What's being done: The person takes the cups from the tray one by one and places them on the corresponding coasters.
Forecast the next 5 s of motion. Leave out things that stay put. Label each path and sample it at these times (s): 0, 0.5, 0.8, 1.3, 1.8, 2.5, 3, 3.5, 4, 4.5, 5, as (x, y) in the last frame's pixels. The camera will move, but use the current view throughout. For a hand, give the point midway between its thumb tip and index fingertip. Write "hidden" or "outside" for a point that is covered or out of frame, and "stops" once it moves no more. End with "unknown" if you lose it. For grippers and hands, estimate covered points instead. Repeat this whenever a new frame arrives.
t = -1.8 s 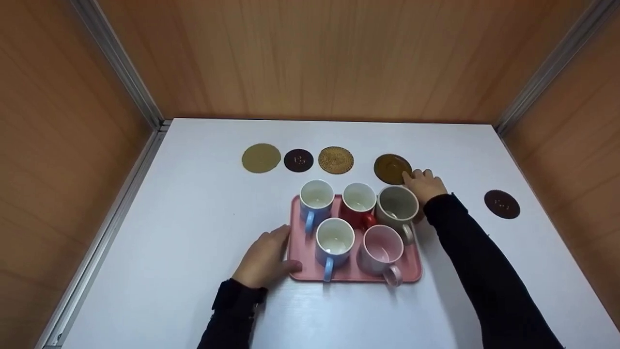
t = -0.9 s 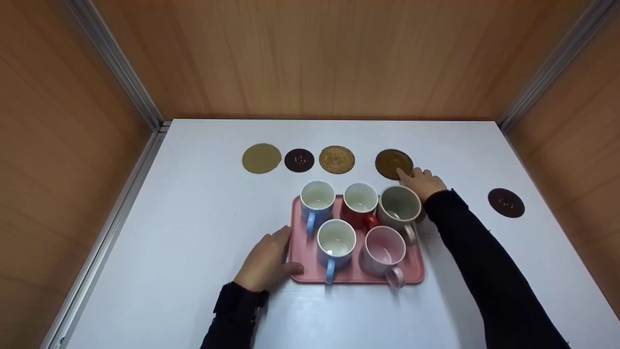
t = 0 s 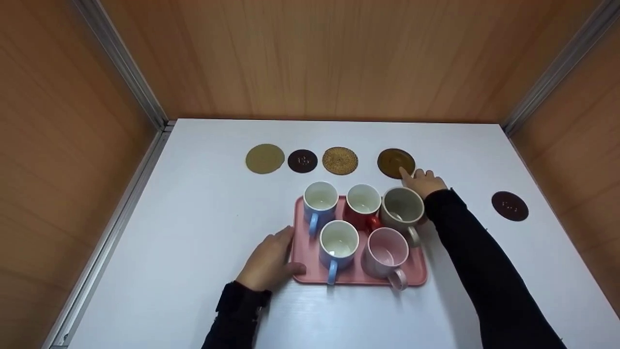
small dark maroon coaster: (510, 206) (510, 206) (510, 206) (508, 204) (489, 198) (483, 194) (472, 189) (464, 186) (457, 184) (450, 183) (448, 184)
right hand: (404, 194) (414, 187) (448, 203) (483, 218) (469, 219) (461, 218) (455, 213) (451, 211) (447, 210) stops

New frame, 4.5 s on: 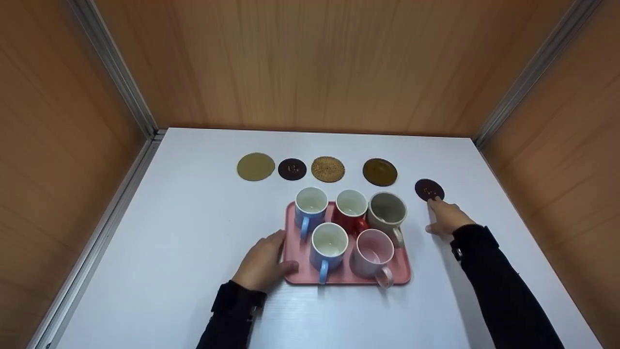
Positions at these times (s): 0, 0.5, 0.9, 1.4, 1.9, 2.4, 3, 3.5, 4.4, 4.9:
right hand: (424, 215) (423, 215) (422, 215) (423, 214) (424, 213) (425, 214) (425, 215) (426, 214) (401, 240) (398, 245)

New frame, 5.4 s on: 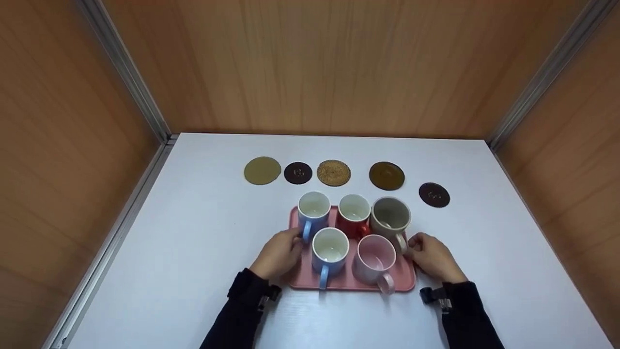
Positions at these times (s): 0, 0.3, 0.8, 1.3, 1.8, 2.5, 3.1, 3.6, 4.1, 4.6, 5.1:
light blue mug: (313, 213) (314, 214) (310, 212) (295, 205) (249, 177) (277, 161) (260, 150) (259, 155) stops
left hand: (300, 242) (305, 239) (298, 227) (274, 218) (238, 193) (265, 173) (252, 163) (249, 163) (258, 176) (299, 235) (313, 265)

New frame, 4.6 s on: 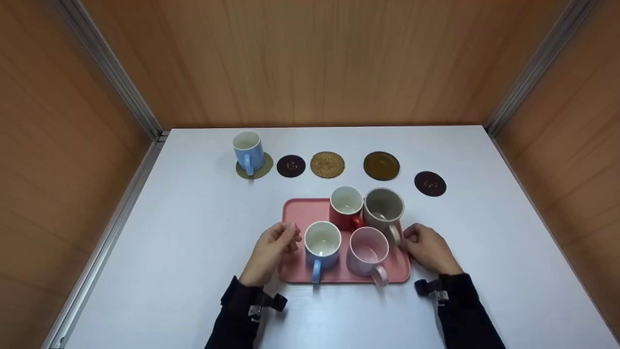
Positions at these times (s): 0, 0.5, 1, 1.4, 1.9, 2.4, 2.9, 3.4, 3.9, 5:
left hand: (291, 229) (305, 259) (313, 278) (319, 277) (319, 277) (319, 277) (319, 278) (318, 278) (318, 276) (315, 270)

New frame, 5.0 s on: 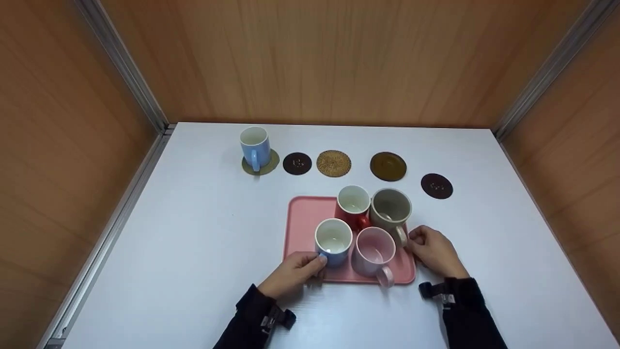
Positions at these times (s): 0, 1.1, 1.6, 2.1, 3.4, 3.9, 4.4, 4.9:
light blue mug: (333, 243) (333, 243) (329, 248) (309, 235) (299, 152) stops
left hand: (320, 269) (317, 265) (301, 254) (280, 241) (281, 159) (286, 152) (288, 158) (291, 163)

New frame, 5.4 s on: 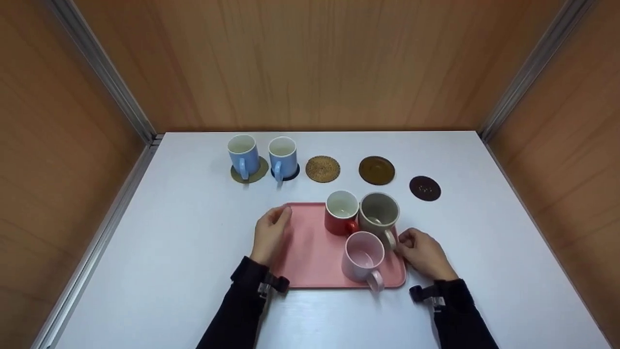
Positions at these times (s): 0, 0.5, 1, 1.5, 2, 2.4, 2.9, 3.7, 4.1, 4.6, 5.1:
left hand: (285, 206) (331, 232) (351, 253) (365, 287) (355, 272) (346, 257) (349, 245) (341, 256) (345, 288) (351, 283) (346, 282)

